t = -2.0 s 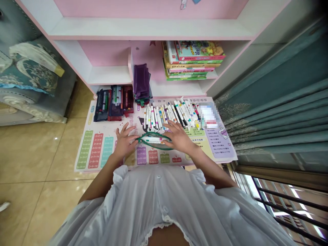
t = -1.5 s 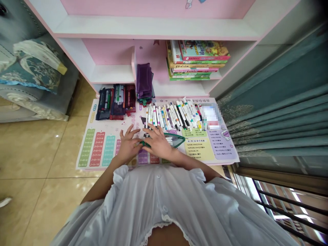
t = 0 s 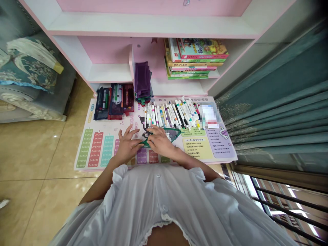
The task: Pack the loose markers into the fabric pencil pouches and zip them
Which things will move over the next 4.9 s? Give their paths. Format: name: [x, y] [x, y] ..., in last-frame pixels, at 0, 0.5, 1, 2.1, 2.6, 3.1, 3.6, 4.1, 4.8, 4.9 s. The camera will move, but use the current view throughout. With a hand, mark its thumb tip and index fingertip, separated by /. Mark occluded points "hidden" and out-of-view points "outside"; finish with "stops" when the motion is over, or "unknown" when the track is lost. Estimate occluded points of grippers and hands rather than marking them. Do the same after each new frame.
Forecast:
green mesh pencil pouch: [165, 135] [165, 135] [164, 135] [158, 138] stops
right hand: [149, 141]/[149, 143] [150, 140]/[150, 143] [152, 140]/[151, 143] [156, 139]/[156, 142] [158, 138]/[158, 142] [160, 137]/[160, 141] [162, 136]/[162, 141] [164, 136]/[164, 140] [168, 134]/[168, 139] [169, 134]/[168, 139]

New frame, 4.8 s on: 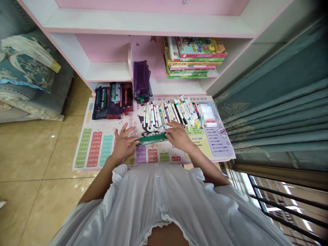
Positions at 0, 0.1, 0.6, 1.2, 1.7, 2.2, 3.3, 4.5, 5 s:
green mesh pencil pouch: [159, 137] [159, 137] [159, 137] [159, 137] [159, 137] [159, 137] [159, 136] [140, 126] [118, 111]
left hand: [139, 141]/[138, 142] [139, 140]/[138, 142] [139, 140]/[138, 142] [138, 141]/[138, 142] [138, 140]/[138, 141] [138, 140]/[137, 142] [137, 140]/[137, 142] [121, 133]/[123, 138] unknown
right hand: [167, 133]/[167, 138] [168, 133]/[167, 138] [170, 133]/[170, 137] [173, 132]/[173, 136] [176, 131]/[176, 136] [178, 131]/[177, 135] [182, 129]/[181, 132] [163, 128]/[164, 120] [152, 141]/[148, 138]

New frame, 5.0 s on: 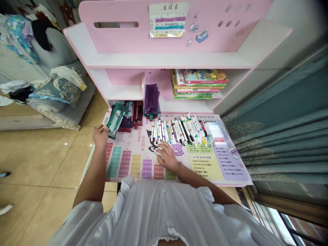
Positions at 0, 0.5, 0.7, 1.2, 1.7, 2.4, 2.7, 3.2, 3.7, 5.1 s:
green mesh pencil pouch: [130, 125] [117, 114] stops
purple mesh pencil pouch: [151, 98] [151, 98] [151, 98] [151, 98] [151, 97] [165, 123] [167, 147] [164, 153] [165, 152] [148, 146]
right hand: [159, 155]/[155, 152] [159, 154]/[155, 152] [159, 153]/[156, 151] [159, 154]/[155, 152] [159, 154]/[155, 152] [166, 147]/[168, 142] [171, 152]/[171, 147] [165, 156]/[166, 153] [169, 155]/[170, 149] [161, 136]/[163, 136]

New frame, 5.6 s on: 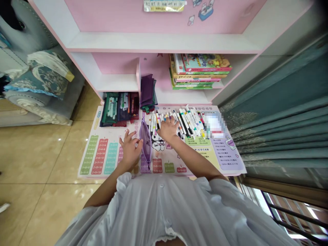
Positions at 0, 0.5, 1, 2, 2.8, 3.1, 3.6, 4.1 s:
white marker with magenta band: [162, 118] [161, 124] [148, 138] [146, 145] [146, 145] [146, 145] hidden hidden
white marker with blue band: hidden hidden [166, 123] [167, 126] [168, 128] [157, 139] [145, 139] [146, 142]
right hand: [159, 129]/[162, 124] [162, 130]/[162, 133] [152, 147]/[153, 150] [166, 134]/[167, 137] [171, 136]/[172, 139] [160, 147]/[163, 151] [147, 147]/[148, 145] [162, 132]/[163, 134]

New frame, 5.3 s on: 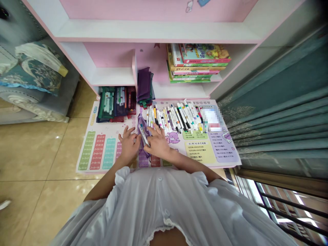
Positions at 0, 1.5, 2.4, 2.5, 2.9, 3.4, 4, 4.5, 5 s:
white marker with green band: [157, 118] [156, 121] [144, 131] [144, 135] [144, 135] [144, 135] hidden hidden hidden
pale yellow marker: hidden hidden [166, 116] [166, 116] [166, 116] [166, 118] [145, 134] [143, 136] [143, 136]
right hand: [147, 145]/[148, 146] [159, 128]/[160, 131] [144, 139]/[147, 139] [146, 135]/[150, 137] [166, 124]/[168, 122] [166, 125]/[169, 125] [150, 144]/[152, 145] [147, 132]/[150, 136] [154, 126]/[157, 125]

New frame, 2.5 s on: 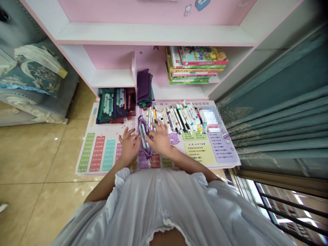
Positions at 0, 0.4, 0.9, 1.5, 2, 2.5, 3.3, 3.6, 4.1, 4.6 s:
pale yellow marker: [166, 118] [166, 118] [165, 119] [145, 135] [143, 138] stops
white marker with dark tip: hidden hidden hidden hidden [157, 118] [153, 120] [146, 133] [143, 134] stops
right hand: [146, 136]/[149, 138] [166, 125]/[168, 123] [165, 126]/[168, 126] [150, 145]/[152, 146] [147, 133]/[150, 137] [154, 127]/[157, 126] [149, 142]/[151, 144] [145, 141]/[148, 143] [162, 129]/[165, 128] [160, 129]/[163, 125]

